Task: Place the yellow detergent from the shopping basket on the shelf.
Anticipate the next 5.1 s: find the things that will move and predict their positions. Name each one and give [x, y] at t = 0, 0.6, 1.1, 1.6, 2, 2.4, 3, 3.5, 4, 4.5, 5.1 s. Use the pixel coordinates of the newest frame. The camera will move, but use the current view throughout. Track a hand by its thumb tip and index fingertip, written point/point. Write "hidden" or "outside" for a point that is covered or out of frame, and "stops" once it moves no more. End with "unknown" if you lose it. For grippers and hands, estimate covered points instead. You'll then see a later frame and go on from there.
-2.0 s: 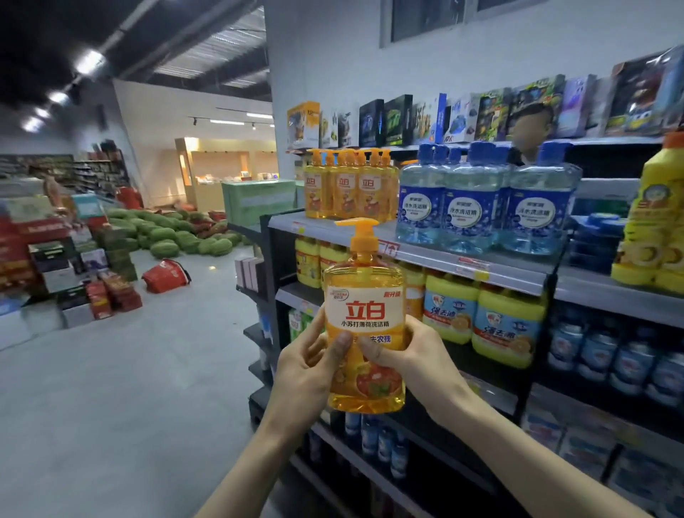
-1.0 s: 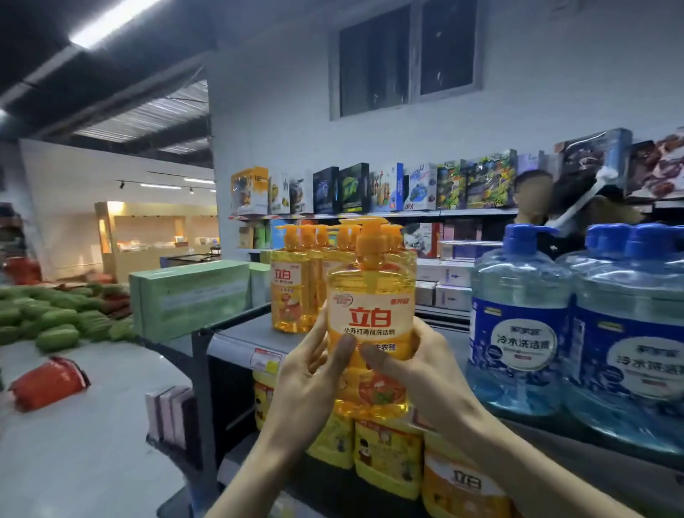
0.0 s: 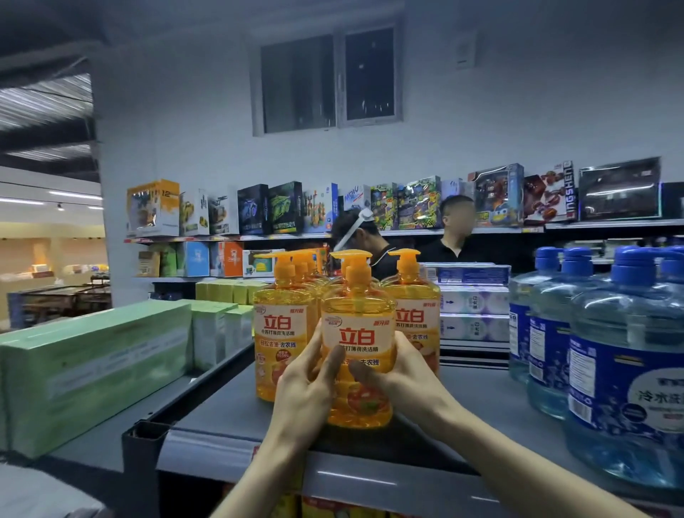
yellow detergent pump bottle: [358, 355] [355, 356] [344, 345] [344, 343] [342, 342] [342, 341] [345, 344] [345, 344] hidden hidden hidden
left hand: [343, 346]/[328, 313] [334, 386]/[328, 376] [323, 386]/[315, 385] [322, 390]/[315, 392] [318, 389]/[317, 387] [319, 392]/[318, 394] [478, 462]/[443, 421] outside unknown
right hand: [345, 366]/[364, 330] [353, 384]/[358, 369] [340, 373]/[345, 353] [342, 374]/[352, 360] [341, 377]/[353, 369] [339, 380]/[361, 377] [518, 476]/[505, 437] outside unknown

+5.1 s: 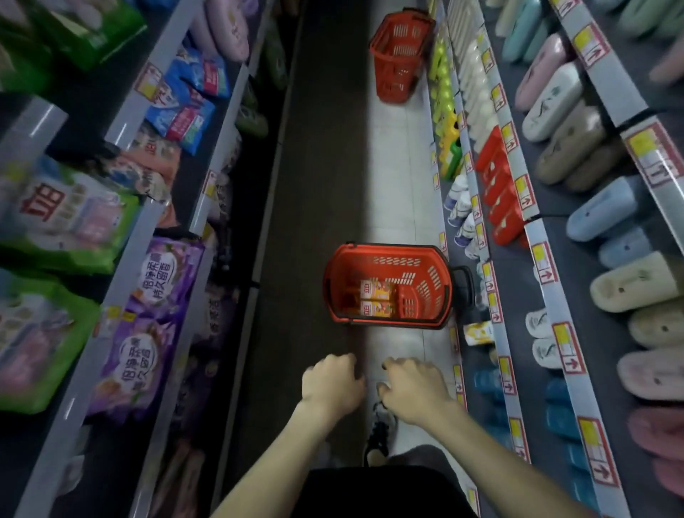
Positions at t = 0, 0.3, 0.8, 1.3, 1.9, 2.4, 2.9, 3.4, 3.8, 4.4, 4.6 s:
yellow detergent pump bottle: [375, 310] [375, 310] [375, 310] [375, 310] [375, 310] [375, 310] [380, 305] [390, 273] [389, 223] [384, 122] [370, 89]
left hand: [363, 373]/[354, 372] [357, 333]/[350, 335] [342, 264]/[340, 270] [357, 271]/[355, 274] [368, 303]/[357, 301] [362, 305]/[367, 310] [365, 305]/[361, 304] [381, 277]/[369, 271] [375, 227]/[360, 222] [352, 134]/[339, 111] [333, 105]/[320, 106]
right hand: [380, 380]/[387, 368] [378, 338]/[386, 330] [378, 269]/[385, 267] [388, 280]/[392, 277] [390, 313]/[395, 312] [379, 314]/[391, 315] [388, 304]/[400, 305] [400, 262]/[412, 273] [400, 214]/[406, 215] [409, 119]/[401, 128] [399, 88]/[388, 98]

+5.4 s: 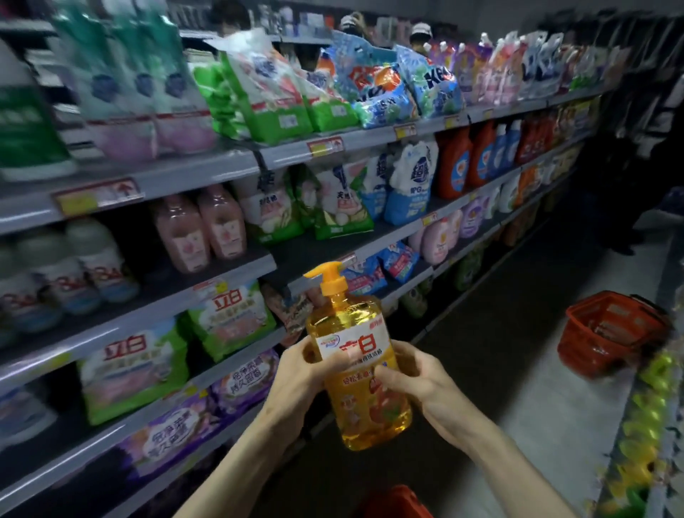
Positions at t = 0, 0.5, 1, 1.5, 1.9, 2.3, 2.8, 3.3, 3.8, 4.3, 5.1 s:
yellow detergent pump bottle: [359, 368] [159, 427] outside outside hidden hidden hidden hidden hidden hidden hidden
left hand: [359, 356]/[349, 340] [148, 403]/[159, 368] outside outside unknown
right hand: [371, 375]/[373, 345] [155, 430]/[177, 389] outside outside unknown

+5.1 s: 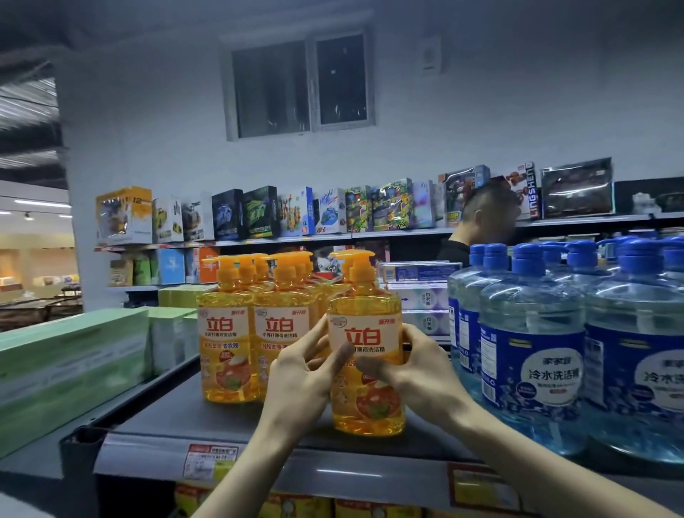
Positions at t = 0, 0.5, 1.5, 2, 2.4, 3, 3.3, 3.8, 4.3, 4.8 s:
yellow detergent pump bottle: [366, 358] [357, 345] [344, 342] [344, 340] [348, 343] [348, 343] [348, 343] hidden hidden hidden
left hand: [353, 347]/[328, 306] [341, 381]/[335, 384] [328, 383]/[320, 387] [327, 383]/[320, 387] [326, 393]/[324, 403] outside outside unknown
right hand: [357, 364]/[374, 328] [347, 348]/[358, 326] [358, 376]/[358, 369] [353, 380]/[359, 372] [374, 411]/[390, 382] outside outside unknown

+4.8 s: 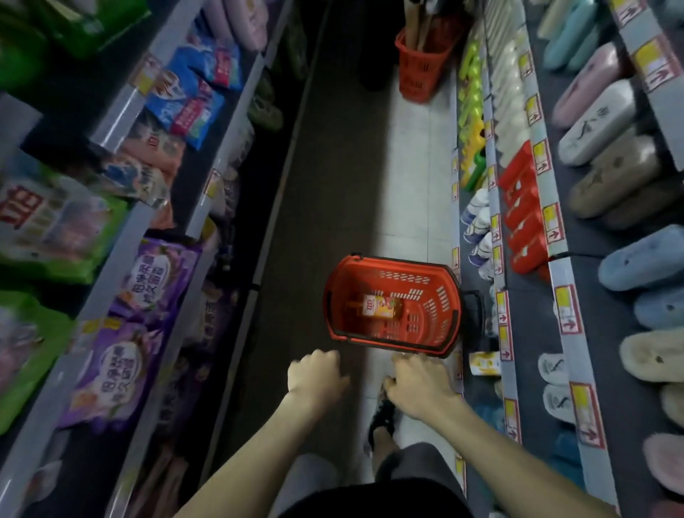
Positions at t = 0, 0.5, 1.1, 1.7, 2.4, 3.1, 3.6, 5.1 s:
yellow detergent pump bottle: [377, 307] [377, 307] [377, 307] [377, 307] [382, 308] [395, 278] [399, 219] [234, 193]
left hand: [345, 374]/[336, 365] [360, 325]/[354, 331] [357, 298]/[353, 293] [369, 305]/[359, 298] [373, 310]/[362, 304] [385, 277]/[366, 268] [378, 224]/[357, 213] [236, 171]/[192, 171]
right hand: [388, 374]/[400, 366] [392, 331]/[398, 329] [386, 297]/[392, 295] [390, 310]/[397, 301] [385, 311]/[393, 315] [407, 280]/[425, 282] [414, 212]/[422, 210] [253, 203]/[216, 176]

